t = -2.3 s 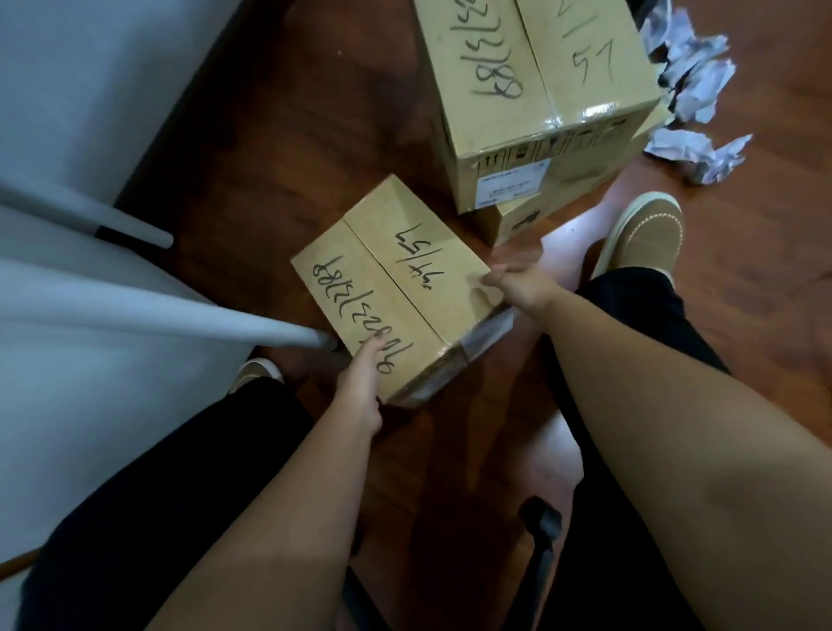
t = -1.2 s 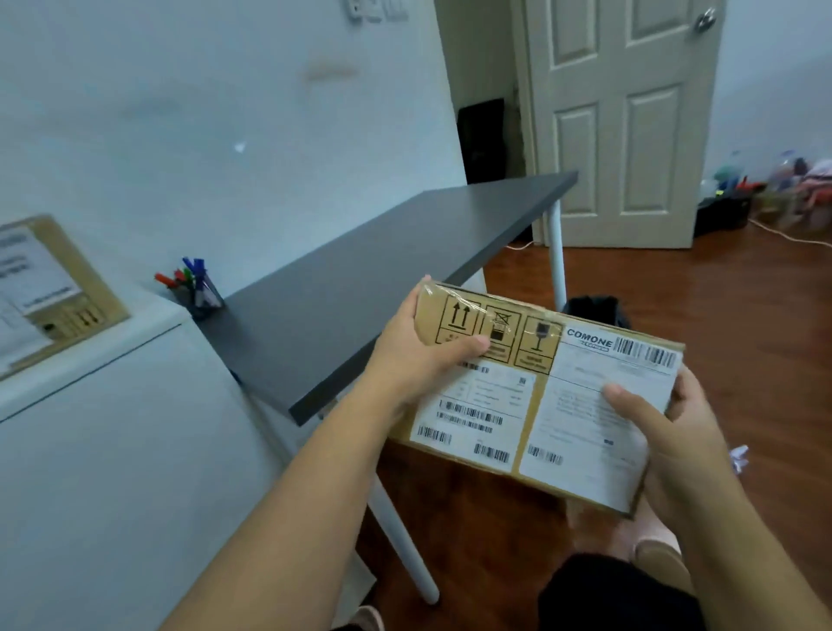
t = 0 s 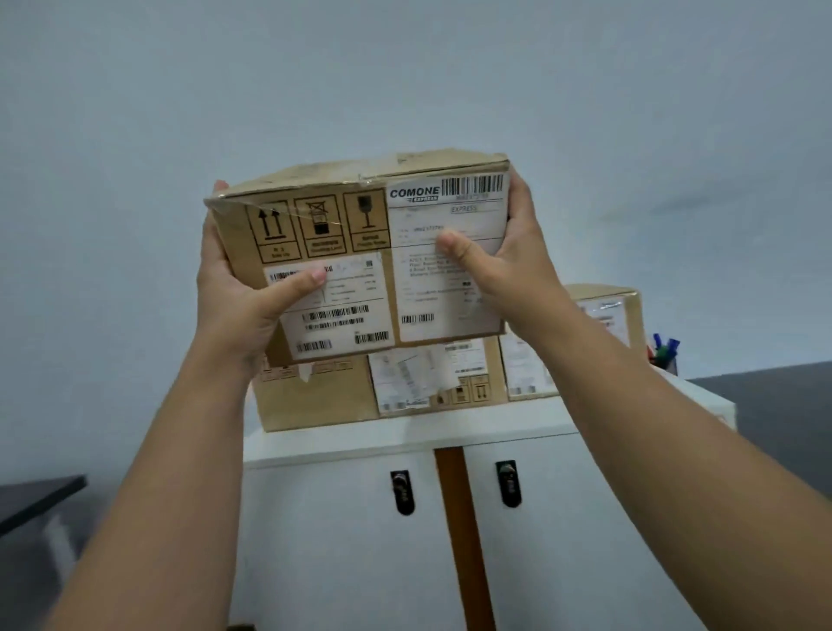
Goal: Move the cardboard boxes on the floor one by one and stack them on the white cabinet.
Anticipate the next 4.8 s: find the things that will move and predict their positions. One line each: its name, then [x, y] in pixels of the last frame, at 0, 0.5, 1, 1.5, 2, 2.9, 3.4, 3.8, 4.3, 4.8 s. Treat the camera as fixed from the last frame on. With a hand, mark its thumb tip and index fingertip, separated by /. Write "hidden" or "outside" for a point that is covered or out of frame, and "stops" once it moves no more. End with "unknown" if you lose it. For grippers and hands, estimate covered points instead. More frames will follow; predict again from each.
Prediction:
cardboard box with two white labels: [368, 256] [259, 311] [290, 296] [293, 298] [294, 296] [301, 295] stops
left hand: [325, 272]/[241, 190] [225, 317]/[196, 296] [267, 347]/[226, 330] [246, 352]/[258, 345] [249, 352]/[255, 344] [551, 342]/[550, 304] outside unknown
right hand: [438, 238]/[489, 172] [319, 314]/[338, 252] [357, 323]/[366, 289] [357, 320]/[364, 317] [363, 326]/[367, 324] [702, 383]/[697, 340] outside unknown

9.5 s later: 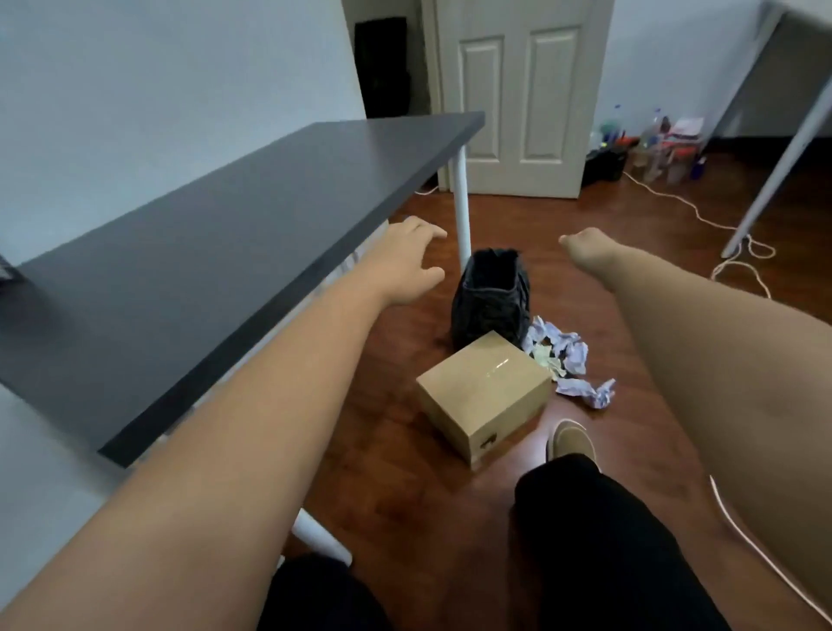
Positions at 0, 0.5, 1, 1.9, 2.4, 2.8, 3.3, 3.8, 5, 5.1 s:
plain cardboard box: [485, 394] [485, 394] [485, 380] [466, 374] [522, 260] [472, 49] hidden hidden hidden hidden
left hand: [439, 269]/[441, 232] [429, 393]/[423, 375] [432, 390]/[422, 375] [451, 357]/[431, 347] [478, 273]/[446, 241] [373, 124]/[312, 75] unknown
right hand: [558, 239]/[571, 257] [508, 386]/[526, 387] [477, 423]/[490, 437] [485, 414]/[495, 412] [562, 319]/[588, 306] [598, 102]/[632, 60] unknown

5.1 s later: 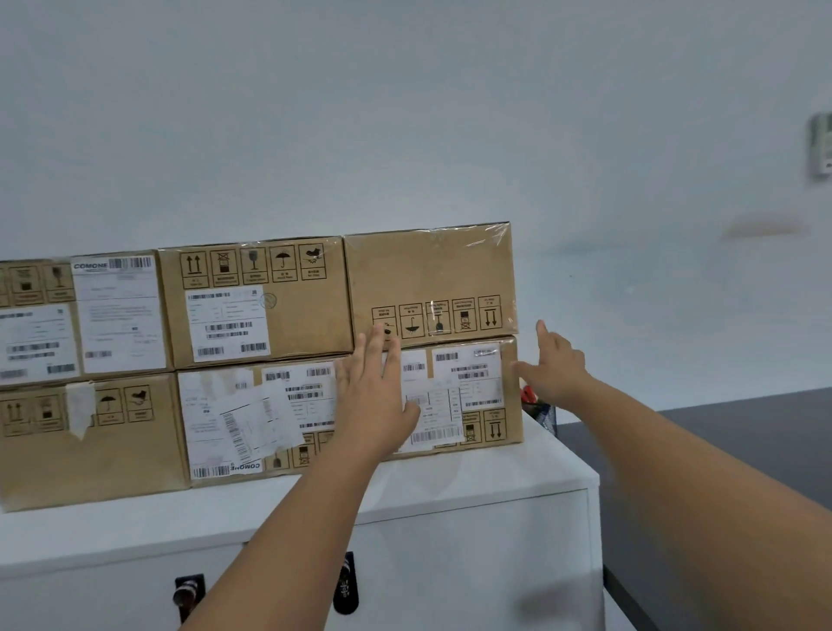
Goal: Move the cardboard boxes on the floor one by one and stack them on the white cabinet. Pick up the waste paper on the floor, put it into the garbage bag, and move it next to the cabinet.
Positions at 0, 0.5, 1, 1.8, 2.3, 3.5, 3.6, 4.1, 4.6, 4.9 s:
left hand: [414, 393]/[390, 329] [662, 436]/[658, 360] outside outside unknown
right hand: [512, 358]/[541, 323] outside unknown

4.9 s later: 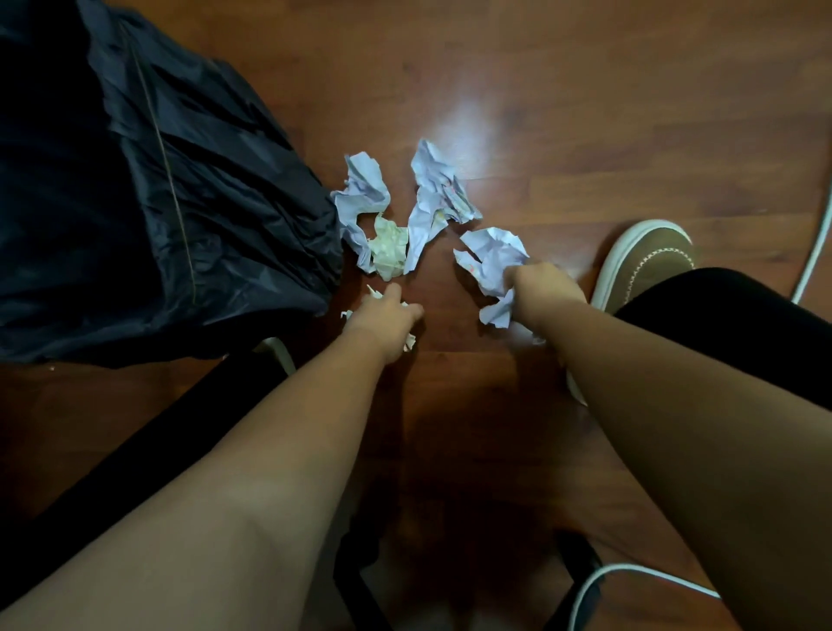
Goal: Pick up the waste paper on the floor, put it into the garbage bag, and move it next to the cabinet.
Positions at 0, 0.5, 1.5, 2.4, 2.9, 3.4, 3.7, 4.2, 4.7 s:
crumpled pale green paper: [382, 319] [334, 290] [103, 225] stops
bunch of crumpled white paper: [497, 273] [437, 172] [147, 195] stops
crumpled white and green paper scraps: [369, 217] [369, 217] [369, 217] [369, 217] [381, 231] [382, 215] [388, 181] [48, 121] [10, 277]
long crumpled white paper: [437, 198] [437, 198] [437, 198] [437, 198] [441, 220] [468, 194] [495, 157] outside outside
left hand: [386, 333]/[407, 319] [314, 329]/[289, 318] outside [396, 280]/[402, 187] [396, 254]/[394, 215] [383, 238]/[400, 236] [395, 210]/[402, 193] [91, 143]/outside outside
right hand: [525, 312]/[515, 295] [481, 245]/[471, 260] outside/[64, 106] [454, 254]/[419, 190] [457, 233]/[453, 222] [485, 214]/[475, 215] [516, 190]/[502, 187] [360, 47]/[352, 32] [82, 212]/outside

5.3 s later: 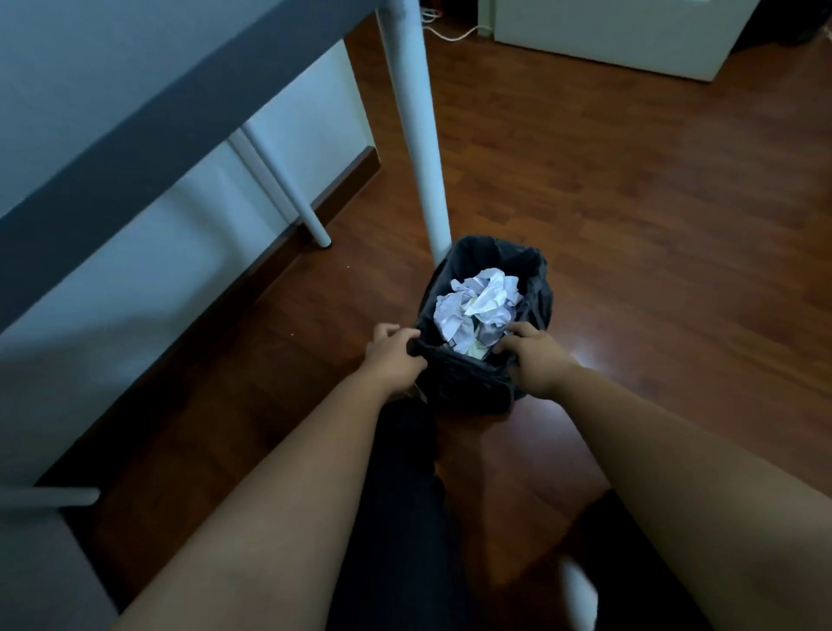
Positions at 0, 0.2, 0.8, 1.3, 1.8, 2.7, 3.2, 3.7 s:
bin lined with black garbage bag: [481, 323] [478, 324] [470, 339] [415, 387] [366, 451] outside outside outside
left hand: [423, 359]/[416, 331] [428, 361]/[411, 337] [447, 375]/[408, 351] [355, 419]/[352, 417] [301, 508]/[307, 504] outside outside outside
right hand: [514, 363]/[494, 350] [514, 321]/[508, 309] [520, 287]/[541, 287] [477, 371]/[481, 372] [423, 426]/[437, 431] outside outside outside

